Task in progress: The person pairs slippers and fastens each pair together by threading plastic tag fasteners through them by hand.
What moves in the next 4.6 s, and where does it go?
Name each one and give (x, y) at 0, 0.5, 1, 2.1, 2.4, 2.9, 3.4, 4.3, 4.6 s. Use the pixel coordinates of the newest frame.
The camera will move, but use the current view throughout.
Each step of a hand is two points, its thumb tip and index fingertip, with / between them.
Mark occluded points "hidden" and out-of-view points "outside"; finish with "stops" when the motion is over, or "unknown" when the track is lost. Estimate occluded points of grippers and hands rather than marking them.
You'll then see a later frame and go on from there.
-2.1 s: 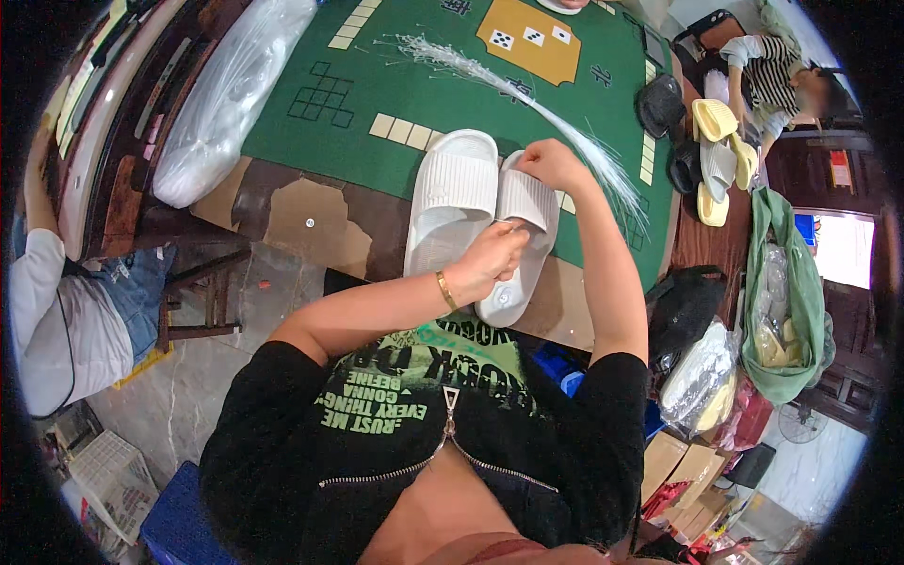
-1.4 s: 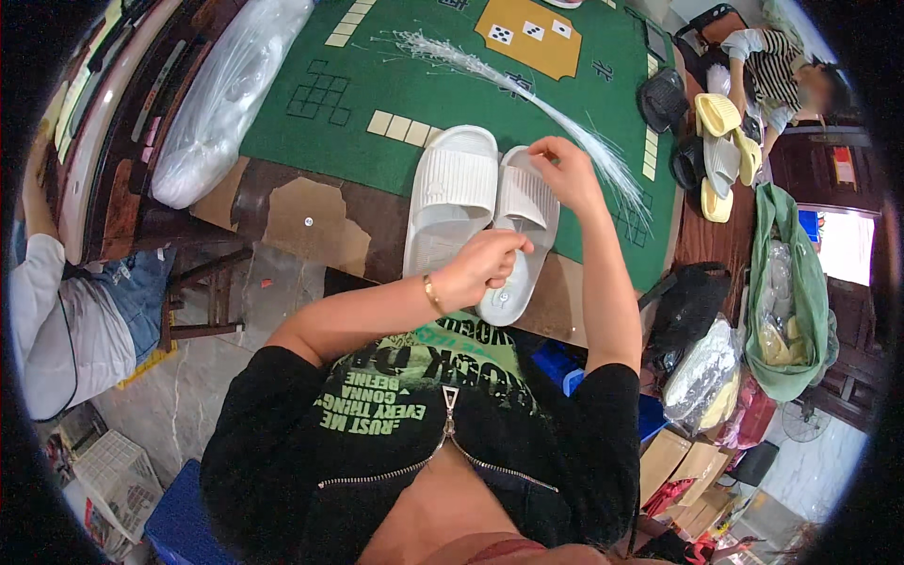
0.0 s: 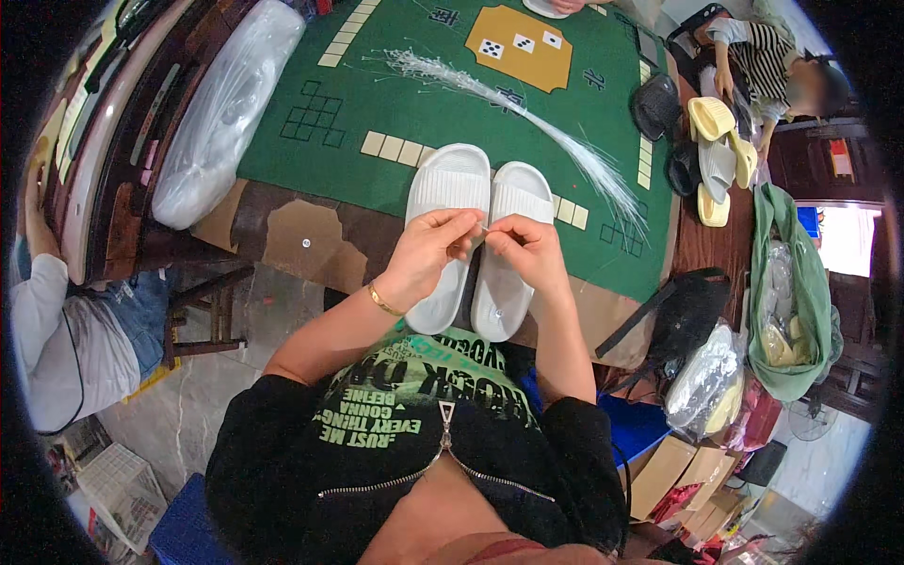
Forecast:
left hand: (469, 214)/(482, 217) (467, 216)/(481, 217) (464, 219)/(477, 219) (462, 221)/(475, 217) (463, 222)/(476, 220) (468, 225)/(476, 229) (467, 229)/(470, 237) (488, 259)/(474, 232) (484, 248)/(470, 229)
right hand: (491, 237)/(491, 234) (489, 237)/(489, 235) (489, 237)/(489, 233) (488, 235)/(489, 231) (489, 234)/(490, 231) (488, 235)/(488, 231) (486, 239)/(488, 236) (546, 229)/(544, 231) (518, 256)/(515, 255)

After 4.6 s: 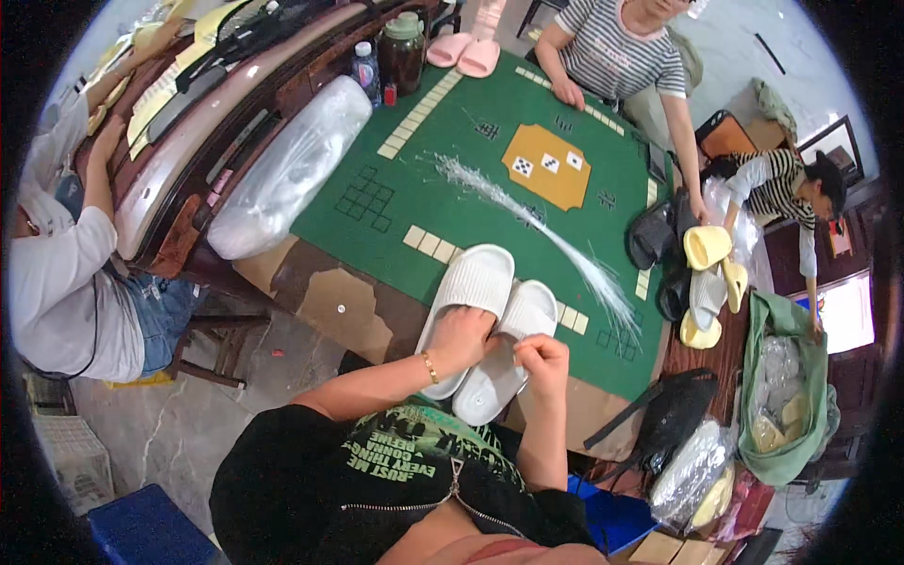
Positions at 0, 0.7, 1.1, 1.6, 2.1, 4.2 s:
white slipper: (466, 311) (333, 188) (336, 201) stops
white slipper: (507, 353) (375, 232) (389, 233) stops
yellow slipper: (708, 246) (708, 246) (708, 246) (708, 246) (703, 244) (477, 308)
yellow slipper: (734, 282) (734, 282) (734, 282) (742, 299) (734, 278) (504, 352)
left hand: (495, 339)/(485, 321) (366, 211)/(352, 196) (443, 296)/(446, 274) (463, 332)/(466, 315) (464, 333)/(467, 317) (478, 348)/(480, 331)
right hand: (524, 348)/(521, 346) (636, 358)/(631, 355) (679, 321)/(676, 318) (727, 295)/(741, 294) (726, 291)/(719, 296) (545, 322)/(546, 320)

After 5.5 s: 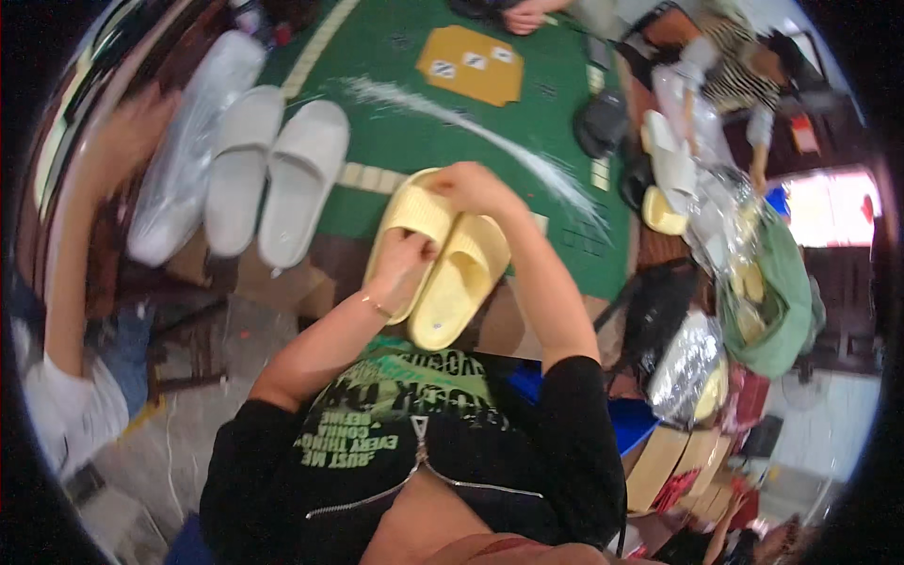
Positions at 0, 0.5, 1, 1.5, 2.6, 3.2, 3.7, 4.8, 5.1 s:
yellow slipper: (460, 280) (460, 280) (460, 280) (460, 280) (460, 280) (463, 272) (464, 273) (465, 262) (465, 262)
thin plastic tag fastener: hidden hidden hidden hidden (536, 184) (484, 213) (483, 217) (456, 243) (453, 237)
left hand: (427, 233)/(432, 227) (416, 234)/(424, 230) (432, 238)/(439, 245) (424, 234)/(430, 241) (462, 289)/(466, 291) (479, 271)/(482, 276) (482, 257)/(483, 264) (462, 248)/(467, 257) (422, 228)/(435, 242)
right hand: (441, 196)/(432, 188) (435, 203)/(416, 196) (440, 197)/(426, 194) (483, 186)/(469, 174) (541, 186)/(540, 182) (494, 209)/(491, 205) (491, 216)/(491, 213) (468, 246)/(463, 239) (475, 235)/(472, 236)

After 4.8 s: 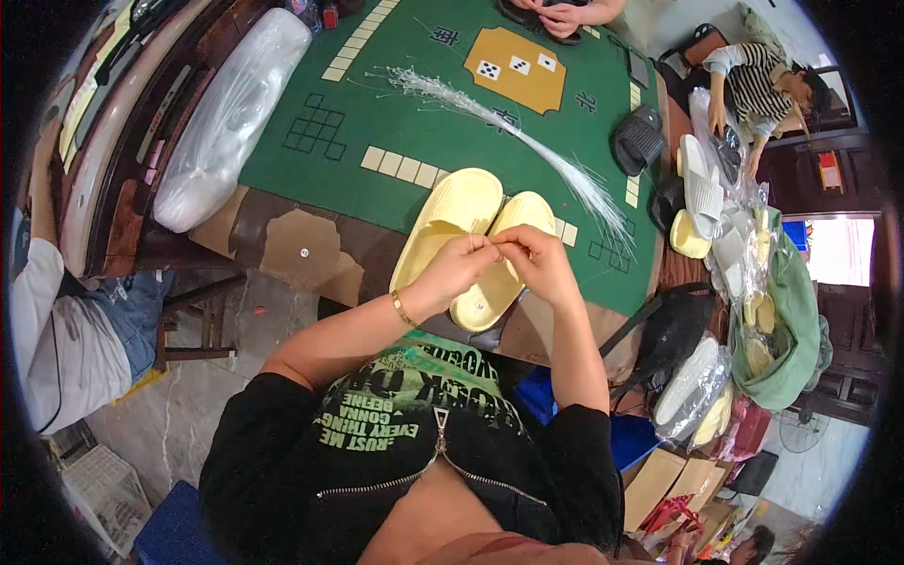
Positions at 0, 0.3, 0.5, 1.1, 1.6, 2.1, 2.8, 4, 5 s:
yellow slipper: (445, 237) (445, 237) (445, 237) (445, 237) (445, 237) (445, 237) (445, 237) (445, 237) (425, 217)
yellow slipper: (503, 263) (503, 263) (503, 263) (503, 263) (503, 263) (503, 263) (503, 263) (503, 263) (473, 261)
left hand: (499, 247)/(502, 257) (463, 222)/(473, 239) (464, 221)/(479, 235) (464, 229)/(476, 235) (461, 229)/(471, 237) unknown
right hand: (505, 246)/(500, 239) (512, 237)/(509, 237) (501, 241)/(500, 239) (497, 245)/(498, 244) (497, 246)/(498, 248) (497, 247)/(497, 248) (493, 248)/(494, 247) (487, 249)/(489, 251) (592, 271)/(585, 276)

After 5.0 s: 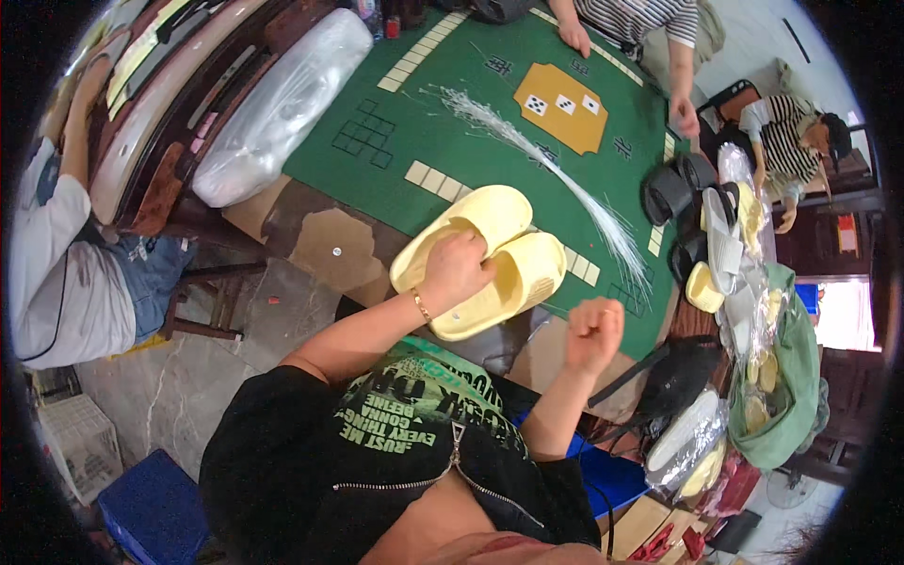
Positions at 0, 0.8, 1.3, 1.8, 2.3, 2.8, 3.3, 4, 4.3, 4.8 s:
yellow slipper: (460, 237) (337, 142) stops
yellow slipper: (500, 287) (369, 185) stops
light grey slipper: (722, 237) (722, 237) (722, 237) (715, 231) (752, 240) (794, 210) (627, 193) (550, 298) (532, 299) (524, 303)
light grey slipper: hidden hidden hidden hidden (733, 268) (746, 260) (596, 222) (525, 243) (503, 248) (491, 254)
left hand: (488, 260)/(476, 257) (385, 193)/(375, 161) (443, 249)/(447, 227) (448, 253)/(452, 237) (450, 253)/(453, 240) (447, 251)/(451, 240) (440, 234)/(439, 215) (522, 280)/(530, 251) (511, 294)/(516, 268) (505, 256)/(508, 250)
right hand: (611, 311)/(604, 315) (661, 303)/(656, 295) (716, 274)/(712, 270) (719, 268)/(717, 261) (762, 282)/(760, 270) (803, 319)/(804, 295) (736, 305)/(714, 292) (607, 284)/(599, 287) (595, 276)/(584, 281) (582, 222)/(578, 224)

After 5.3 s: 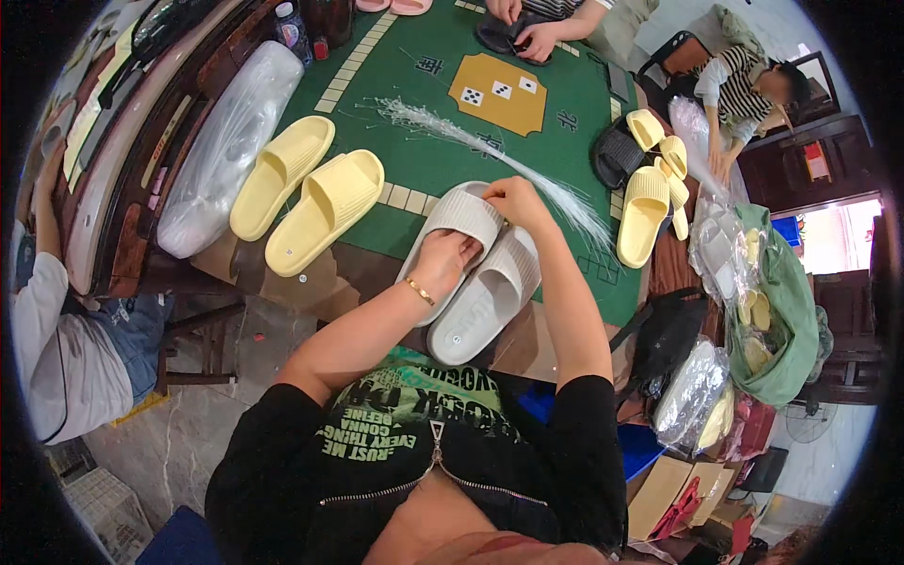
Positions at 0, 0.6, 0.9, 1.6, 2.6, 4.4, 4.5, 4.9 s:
thin plastic tag fastener: (483, 199) (482, 207) (477, 203) (494, 207) (531, 238) (497, 243) (497, 242) (467, 252)
left hand: (467, 228)/(471, 221) (469, 227)/(470, 220) (472, 228)/(478, 223) (477, 243)/(482, 231) (489, 287)/(494, 286) (484, 269)/(485, 276) (480, 266)/(483, 275) (463, 251)/(460, 264)
right hand: (491, 200)/(486, 196) (483, 217)/(485, 220) (481, 215)/(480, 214) (502, 209)/(498, 199) (550, 231)/(548, 227) (509, 229)/(509, 222) (510, 230)/(509, 222) (471, 261)/(467, 253)

